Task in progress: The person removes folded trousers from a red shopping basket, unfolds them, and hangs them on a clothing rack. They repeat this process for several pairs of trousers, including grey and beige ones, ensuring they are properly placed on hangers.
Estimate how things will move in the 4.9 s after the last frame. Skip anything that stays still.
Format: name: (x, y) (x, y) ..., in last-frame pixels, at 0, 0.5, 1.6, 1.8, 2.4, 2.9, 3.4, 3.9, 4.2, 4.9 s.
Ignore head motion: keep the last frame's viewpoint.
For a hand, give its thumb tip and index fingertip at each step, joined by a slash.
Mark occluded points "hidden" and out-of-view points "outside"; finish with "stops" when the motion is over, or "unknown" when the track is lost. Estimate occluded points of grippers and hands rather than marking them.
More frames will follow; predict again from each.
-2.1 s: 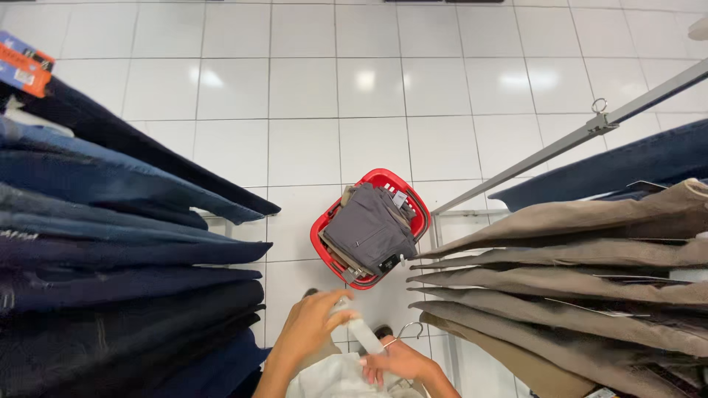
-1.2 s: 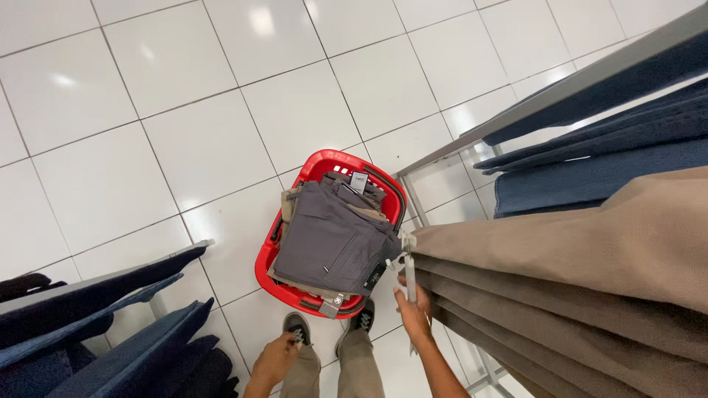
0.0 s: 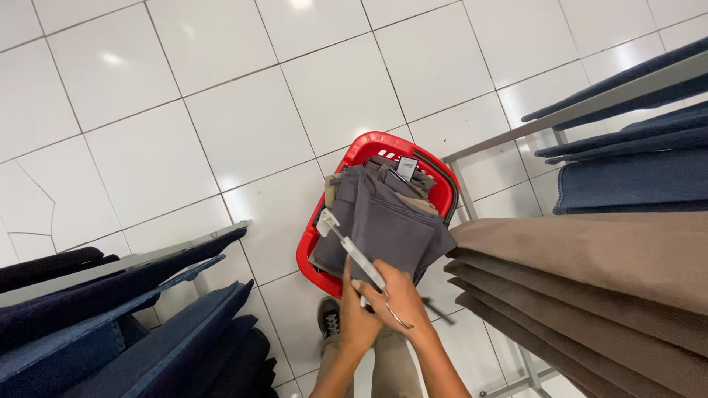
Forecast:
grey drawstring trousers: (387, 230) (351, 231) (349, 243) (347, 245) (343, 249) (340, 246) (348, 250) (386, 325) (377, 369) (384, 365)
white clip hanger: (368, 269) (431, 254) (475, 223) (428, 236) (403, 234) (489, 270) (431, 356) (442, 315) (461, 347) (415, 394)
left hand: (390, 296)/(349, 255) (287, 264)/(263, 259) (275, 277)/(255, 269) (278, 278)/(257, 272) (267, 283)/(257, 270) (226, 283)/(217, 273) (279, 307)/(273, 293) (347, 389)/(345, 370) outside/(348, 395) outside
right hand: (356, 282)/(379, 289) (410, 253)/(427, 252) (459, 230)/(474, 230) (407, 242)/(426, 236) (409, 249)/(414, 248) (484, 285)/(489, 283) (425, 353)/(424, 352) (433, 314)/(432, 297) (452, 352)/(450, 337) outside/(399, 392)

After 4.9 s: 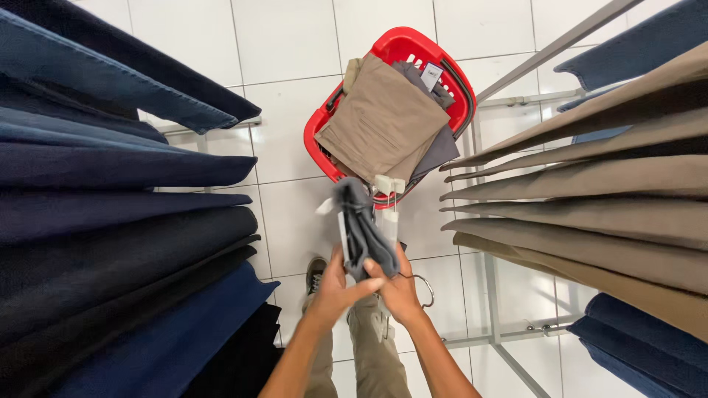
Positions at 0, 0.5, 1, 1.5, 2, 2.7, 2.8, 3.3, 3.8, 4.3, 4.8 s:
grey drawstring trousers: (363, 234) (348, 243) (365, 231) (367, 145) (367, 145) (366, 142) (369, 142) (362, 134) (366, 146) (369, 153) (369, 152)
white clip hanger: (387, 243) (413, 244) (471, 187) (474, 113) (440, 119) (373, 85) (376, 85) (363, 78) (359, 80) (366, 76) (367, 72)
left hand: (378, 279)/(367, 245) (300, 253)/(303, 251) (273, 203)/(270, 222) (290, 116)/(281, 112) (271, 183)/(267, 184) (307, 88)/(306, 68) (310, 87)/(311, 71) (313, 74)/(312, 73) (321, 103)/(316, 101) (323, 113)/(317, 103) (307, 117)/(310, 109)
right hand: (368, 262)/(372, 243) (390, 243)/(395, 237) (447, 193)/(476, 207) (449, 113)/(458, 119) (430, 117)/(437, 120) (372, 86)/(377, 80) (376, 88)/(380, 79) (367, 86)/(374, 69) (360, 68)/(370, 51) (313, 97)/(305, 85) (317, 90)/(316, 80)

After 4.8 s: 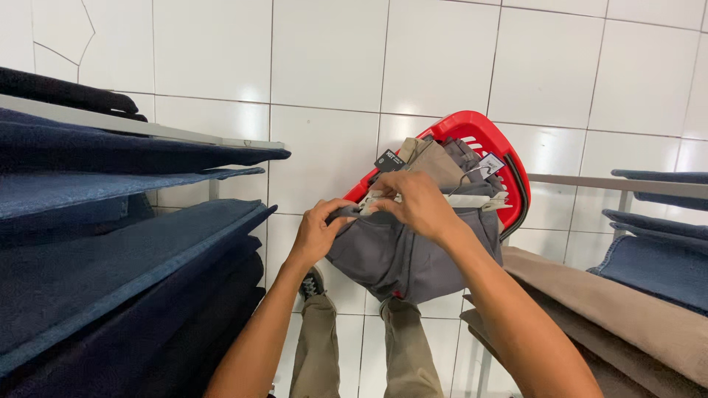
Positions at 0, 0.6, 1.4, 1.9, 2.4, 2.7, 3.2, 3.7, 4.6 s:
white clip hanger: (437, 202) (435, 215) (431, 225) (426, 219) (428, 219) (431, 216) (430, 211) (432, 210) (422, 222)
left hand: (350, 217)/(356, 207) (362, 215)/(362, 209) (370, 221)/(367, 202) (360, 207)/(360, 204) (357, 207)/(354, 193) (357, 205)/(357, 197) (358, 206)/(361, 198) stops
right hand: (373, 206)/(373, 192) (382, 204)/(386, 190) (387, 200)/(394, 189) (380, 205)/(385, 189) (389, 200)/(395, 185) (383, 201)/(388, 186) (387, 195)/(393, 180) (378, 201)/(380, 186) (370, 208)/(377, 195)

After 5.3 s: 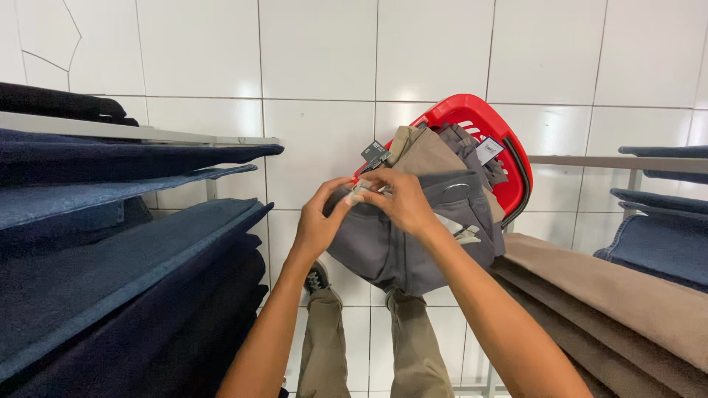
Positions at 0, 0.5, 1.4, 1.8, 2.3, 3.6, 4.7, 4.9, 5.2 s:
grey drawstring trousers: (404, 245) (403, 242) (415, 237) (417, 243) (422, 239) (434, 253) (417, 256) (418, 258) (420, 272)
white clip hanger: (417, 214) (401, 196) (398, 180) (395, 184) (395, 181) (394, 212) (389, 209) (383, 218) (389, 249)
left hand: (351, 197)/(351, 176) (337, 203)/(329, 192) (399, 180)/(394, 157) (479, 191)/(471, 170) (474, 183)/(472, 171) (463, 193)/(458, 184) (349, 246)/(332, 219) (346, 265)/(332, 233) (351, 292)/(339, 279)
right hand: (357, 197)/(362, 177) (490, 160)/(488, 142) (453, 191)/(457, 175) (459, 220)/(458, 182) (461, 201)/(458, 195) (471, 202)/(464, 202) (445, 200)/(449, 177) (440, 201)/(442, 185) (447, 231)/(451, 213)

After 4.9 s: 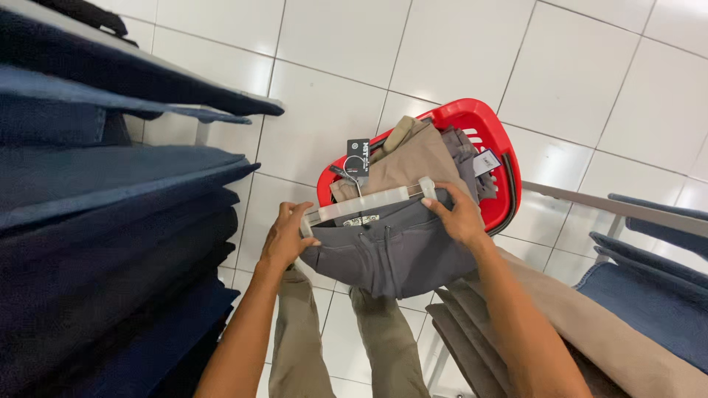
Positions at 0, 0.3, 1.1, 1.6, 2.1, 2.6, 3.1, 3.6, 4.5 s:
grey drawstring trousers: (389, 250) (392, 258) (360, 330) outside outside outside outside outside outside
white clip hanger: (365, 203) (363, 235) outside outside outside outside outside outside outside
left hand: (317, 241)/(311, 206) (316, 269)/(307, 253) (289, 383)/(322, 349) outside outside outside unknown
right hand: (425, 199)/(431, 184) (424, 230)/(433, 213) outside outside outside outside outside outside outside

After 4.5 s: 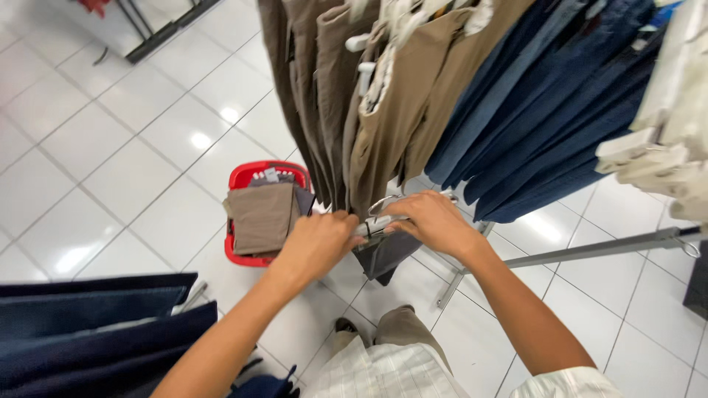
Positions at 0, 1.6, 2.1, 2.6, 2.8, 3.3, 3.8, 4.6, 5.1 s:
grey drawstring trousers: (384, 254) (463, 116) (439, 129) (416, 131) (415, 135) (416, 134) (440, 109) (411, 125) (420, 133)
white clip hanger: (374, 229) outside (531, 5) (531, 5) (531, 5) (531, 5) (531, 5) hidden hidden
left hand: (356, 242)/(349, 230) (491, 42)/(477, 37) (420, 167)/(387, 145) (359, 167)/(357, 158) (367, 179)/(365, 172) (360, 183)/(360, 184) (379, 197)/(376, 195) (358, 191)/(364, 193) (378, 202)/(382, 206)

